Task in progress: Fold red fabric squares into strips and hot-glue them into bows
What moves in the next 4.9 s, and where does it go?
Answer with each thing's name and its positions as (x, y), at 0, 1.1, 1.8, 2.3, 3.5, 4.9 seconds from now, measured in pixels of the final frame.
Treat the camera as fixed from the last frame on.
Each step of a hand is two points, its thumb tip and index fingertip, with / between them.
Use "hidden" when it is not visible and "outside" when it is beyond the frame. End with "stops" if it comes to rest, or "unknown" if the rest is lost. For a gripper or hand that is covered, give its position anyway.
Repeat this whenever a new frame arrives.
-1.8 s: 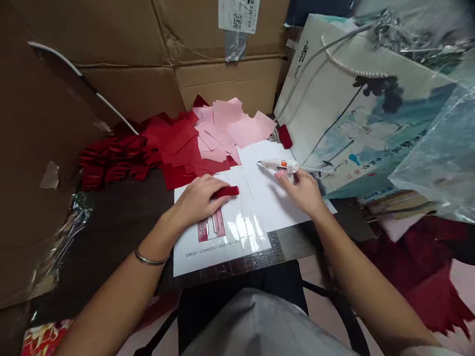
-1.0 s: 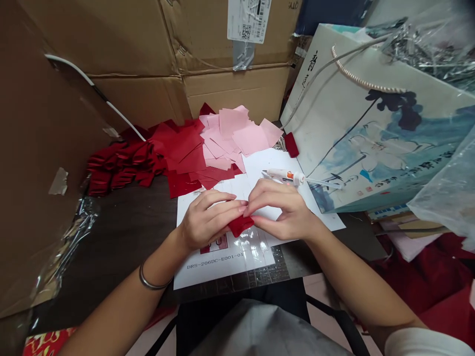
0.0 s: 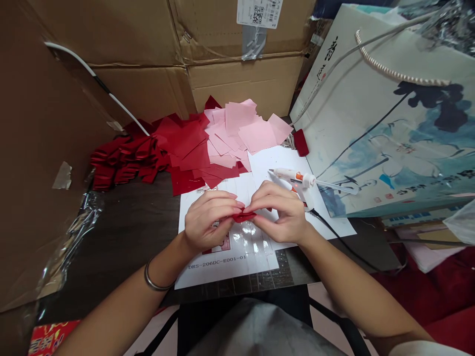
folded red fabric strip: (242, 216) (242, 216) (244, 213) (244, 211) (238, 206) (240, 206)
left hand: (238, 215)/(242, 213) (241, 219)/(242, 215) (238, 217)/(244, 214) (237, 213)/(242, 212) (238, 204)/(237, 201) (238, 207)/(240, 204)
right hand: (252, 214)/(244, 215) (248, 218)/(244, 217) (250, 215)/(246, 215) (247, 214)/(247, 211) (246, 197)/(246, 194) (248, 206)/(244, 206)

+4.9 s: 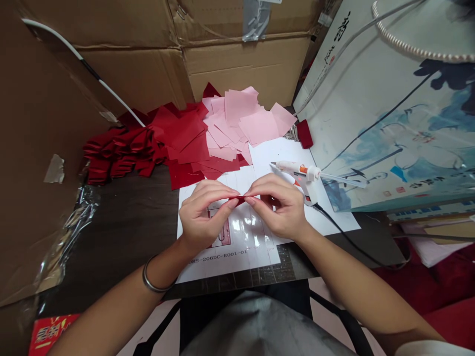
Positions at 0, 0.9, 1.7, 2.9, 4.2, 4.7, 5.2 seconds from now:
folded red fabric strip: (240, 200) (238, 203) (237, 204) (255, 227) (264, 228) (272, 233) (269, 233)
left hand: (237, 201)/(240, 198) (236, 204)/(239, 200) (236, 204)/(240, 201) (237, 200)/(239, 206) (237, 198)/(235, 214) (243, 218)/(245, 225) (247, 214)/(245, 221)
right hand: (248, 200)/(244, 200) (245, 202)/(243, 202) (245, 202)/(241, 201) (243, 205)/(250, 213) (247, 206)/(252, 213) (248, 217)/(256, 223) (246, 215)/(254, 220)

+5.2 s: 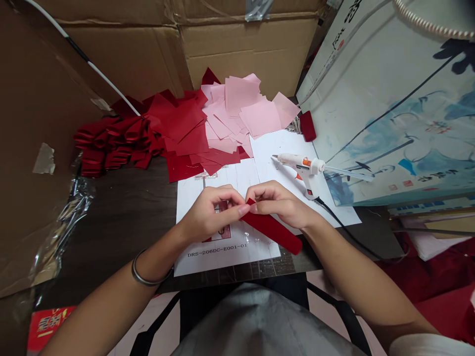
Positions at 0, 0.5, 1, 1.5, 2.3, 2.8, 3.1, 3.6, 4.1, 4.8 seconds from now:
folded red fabric strip: (271, 226) (245, 206) (242, 203) (247, 192) (255, 179) (252, 179) (245, 189) (236, 189) (235, 196) (233, 205)
left hand: (248, 207)/(246, 215) (240, 191)/(239, 189) (247, 194)/(245, 190) (250, 195)/(253, 204) (247, 194)/(251, 198) (248, 194)/(252, 198) (247, 194)/(249, 187) (237, 188)/(240, 186) (234, 186)/(238, 186) (230, 178)/(247, 169)
right hand: (247, 208)/(255, 214) (245, 189)/(246, 195) (246, 186)/(247, 191) (253, 176)/(260, 193) (267, 162)/(270, 182) (263, 164)/(270, 184) (249, 179)/(245, 186) (244, 189)/(240, 187) (240, 192)/(242, 187) (230, 208)/(230, 214)

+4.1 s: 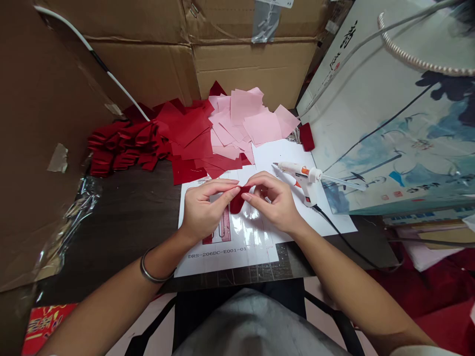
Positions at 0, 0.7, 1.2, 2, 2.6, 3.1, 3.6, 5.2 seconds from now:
folded red fabric strip: (237, 200) (236, 208) (236, 212) (234, 205) (237, 200) (178, 137) (107, 116) hidden
red fabric square: hidden hidden hidden hidden hidden (219, 165) (219, 165) (232, 169)
left hand: (237, 190)/(241, 190) (234, 183)/(250, 175) (225, 182)/(249, 179) (235, 185)/(258, 185) (222, 176)/(240, 171) (178, 136)/(176, 134) (127, 111)/(119, 114) (225, 164)/(223, 166)
right hand: (243, 196)/(245, 191) (233, 211)/(233, 216) (234, 214)/(250, 224) (235, 207)/(247, 224) (237, 199)/(243, 215) (240, 189)/(235, 191) (241, 191)/(236, 193) unknown

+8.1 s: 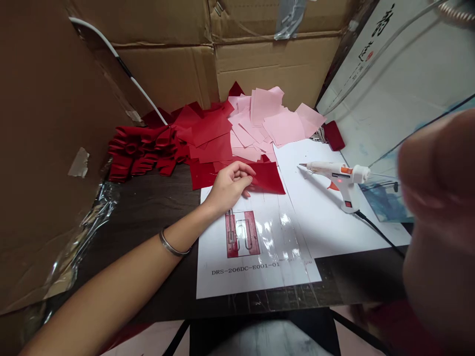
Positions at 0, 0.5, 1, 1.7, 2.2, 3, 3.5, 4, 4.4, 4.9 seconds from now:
red fabric square: (263, 178) (257, 191) (253, 177) (252, 170) (253, 159) (252, 163) (253, 165) (253, 176) (253, 162) (253, 170)
left hand: (252, 179)/(253, 176) (241, 179)/(241, 178) (244, 157)/(246, 161) (255, 166)/(251, 164) (226, 152)/(249, 173) (249, 169)/(243, 151) (251, 171)/(247, 153) (247, 172)/(250, 161) (247, 166)/(240, 157) (247, 161)/(244, 159)

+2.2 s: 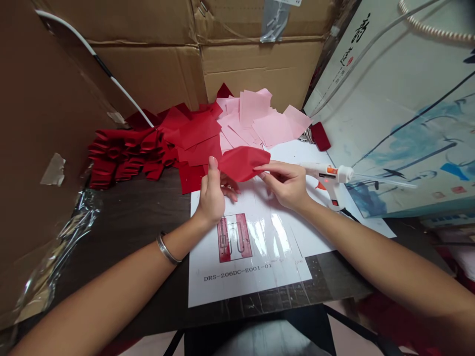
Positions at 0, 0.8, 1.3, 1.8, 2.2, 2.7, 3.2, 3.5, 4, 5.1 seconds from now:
red fabric square: (243, 163) (241, 166) (243, 168) (243, 179) (243, 165) (243, 174) (251, 185) (244, 171) (244, 177) (248, 184)
left hand: (214, 157)/(240, 177) (239, 173)/(232, 155) (241, 175)/(236, 157) (237, 176)/(240, 165) (237, 170)/(230, 161) (237, 165)/(234, 163) (246, 176)/(243, 179) (236, 166)/(230, 174) (239, 177)/(233, 165) (246, 190)/(247, 187)
right hand: (260, 173)/(253, 172) (273, 162)/(257, 169) (267, 163)/(258, 170) (259, 170)/(257, 160) (263, 163)/(267, 163) (260, 169)/(262, 172) (263, 168)/(262, 169) (260, 168)/(260, 171) (257, 170)/(256, 162) (261, 195)/(256, 191)

